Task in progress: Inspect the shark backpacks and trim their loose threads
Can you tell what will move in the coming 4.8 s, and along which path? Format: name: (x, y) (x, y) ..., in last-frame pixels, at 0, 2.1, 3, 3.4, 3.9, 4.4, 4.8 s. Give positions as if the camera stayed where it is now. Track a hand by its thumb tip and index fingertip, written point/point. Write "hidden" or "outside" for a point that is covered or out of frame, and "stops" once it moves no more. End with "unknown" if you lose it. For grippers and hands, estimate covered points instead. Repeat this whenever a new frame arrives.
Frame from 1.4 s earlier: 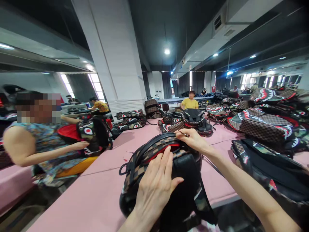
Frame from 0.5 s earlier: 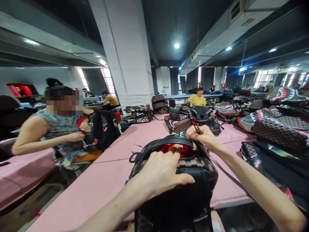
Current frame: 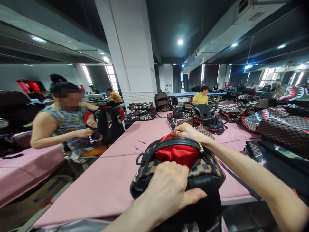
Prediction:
checkered camo shark backpack: (179, 184) outside (189, 218) (189, 223) stops
small black thread snips: hidden (223, 144) (183, 208) (184, 208) (184, 204) (183, 205) (190, 206)
left hand: (201, 194)/(185, 176) (170, 142)/(185, 146) (175, 191)/(184, 197) (176, 191)/(183, 197) (174, 190)/(183, 196) (175, 188)/(183, 194) (175, 189)/(184, 193)
right hand: (171, 133)/(180, 139) (209, 143)/(205, 146) (186, 213)/(178, 210) (186, 203)/(182, 205) (179, 210)/(177, 206) (181, 211)/(178, 215) (187, 210)/(188, 217)

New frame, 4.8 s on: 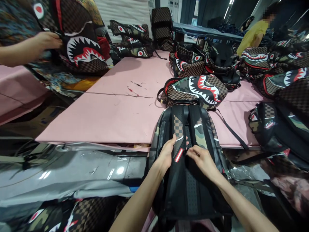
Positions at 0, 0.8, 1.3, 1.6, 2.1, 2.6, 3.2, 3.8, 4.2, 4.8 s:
small black thread snips: (192, 151) (192, 151) (222, 134) (195, 155) (194, 151) (206, 139) (192, 147) (199, 153) (199, 153) (199, 150)
left hand: (177, 134)/(186, 139) (176, 135)/(181, 140) (177, 134)/(182, 137) (179, 131)/(184, 134) (180, 131)/(184, 134) (179, 132)/(184, 134) (180, 132)/(184, 136) (180, 130)/(185, 133) stops
right hand: (188, 153)/(188, 158) (189, 150)/(187, 154) (218, 138)/(222, 130) (195, 158)/(194, 154) (195, 154)/(195, 151) (204, 141)/(201, 137) (192, 146)/(187, 145) (200, 157)/(199, 148) (201, 155)/(199, 151) (199, 152)/(198, 148)

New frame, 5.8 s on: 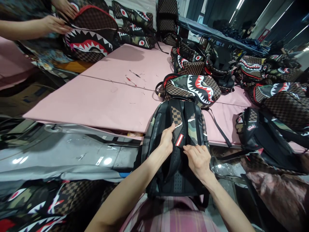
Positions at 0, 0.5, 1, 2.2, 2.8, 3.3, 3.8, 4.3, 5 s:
checkered camo shark backpack: (177, 148) (177, 148) (177, 148) (179, 148) (179, 148) (179, 148) (180, 148) (180, 147) (181, 143)
small black thread snips: (183, 148) (192, 143) (188, 139) (191, 136) (188, 135) (207, 134) (204, 150) (202, 150) (206, 148)
left hand: (176, 122)/(178, 125) (174, 124)/(178, 127) (173, 124)/(177, 127) (175, 123)/(177, 127) (175, 123)/(176, 127) (171, 126)/(176, 130) (173, 135)/(174, 136) (174, 135)/(173, 136) (195, 155)/(192, 152)
right hand: (186, 150)/(184, 149) (192, 146)/(190, 142) (183, 138)/(182, 139) (183, 139)/(183, 141) (183, 141)/(185, 140) (199, 134)/(195, 134) (196, 150)/(194, 152) (196, 150)/(195, 152) (199, 150)/(198, 151)

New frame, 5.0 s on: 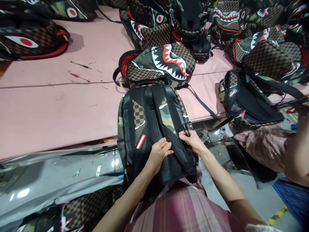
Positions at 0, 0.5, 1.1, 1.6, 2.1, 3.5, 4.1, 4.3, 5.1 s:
checkered camo shark backpack: (157, 135) (157, 137) (159, 139) (157, 119) (160, 108) (165, 111) (164, 112) (165, 115) (166, 117)
small black thread snips: (186, 131) (188, 131) (185, 127) (187, 89) hidden (192, 88) (190, 89) (189, 91) (185, 105)
left hand: (174, 143)/(173, 140) (177, 142)/(177, 144) (167, 129)/(168, 130) (146, 70)/(147, 69) (173, 66)/(165, 71) (177, 76)/(167, 79) (186, 92)/(184, 92) (186, 90)/(183, 92) (150, 112)/(151, 98)
right hand: (179, 137)/(179, 136) (179, 136)/(179, 136) (177, 128)/(180, 131) (182, 90)/(181, 92) (185, 97)/(181, 98) (187, 88)/(188, 94) (185, 92)/(186, 95) (183, 94)/(186, 97) (178, 106)/(178, 107)

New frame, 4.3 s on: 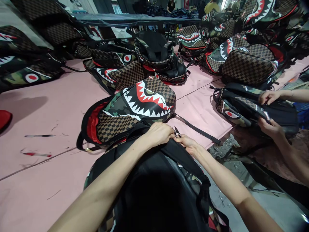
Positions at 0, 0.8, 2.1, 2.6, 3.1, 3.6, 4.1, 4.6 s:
checkered camo shark backpack: (152, 190) (153, 203) outside (143, 230) (147, 230) outside outside outside
small black thread snips: (177, 133) (177, 166) (158, 221) (164, 179) (146, 212) (125, 226) outside outside
left hand: (173, 135)/(170, 137) (129, 195)/(125, 173) unknown
right hand: (171, 141)/(175, 141) (167, 174)/(167, 173) (151, 229)/(148, 229) (156, 188)/(158, 185) (145, 216)/(149, 208) (128, 231)/(129, 218) outside/(117, 230) outside

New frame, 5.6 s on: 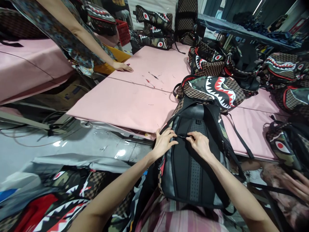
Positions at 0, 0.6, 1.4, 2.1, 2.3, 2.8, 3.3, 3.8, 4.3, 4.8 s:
checkered camo shark backpack: (194, 153) (194, 153) (194, 149) (194, 152) (198, 153) (194, 150) (196, 150) (200, 150) (208, 147) (208, 148)
small black thread snips: (184, 137) (178, 141) (215, 152) (253, 179) (247, 187) (244, 178) (244, 181) (245, 184) (249, 182) (263, 191)
left hand: (176, 140)/(176, 138) (173, 139)/(173, 141) (158, 129)/(164, 129) (163, 134)/(163, 130) (163, 141)/(162, 135) (165, 169)/(158, 167) (167, 165)/(162, 161) (226, 172)/(226, 173) (238, 182)/(232, 176) (235, 182)/(230, 174)
right hand: (188, 137)/(187, 135) (181, 143)/(181, 142) (216, 158)/(215, 151) (244, 173)/(241, 169) (239, 182)/(237, 181) (236, 176)/(236, 184) (238, 179)/(238, 187) (234, 183)/(237, 189) (241, 179)/(237, 182) (254, 184)/(248, 180)

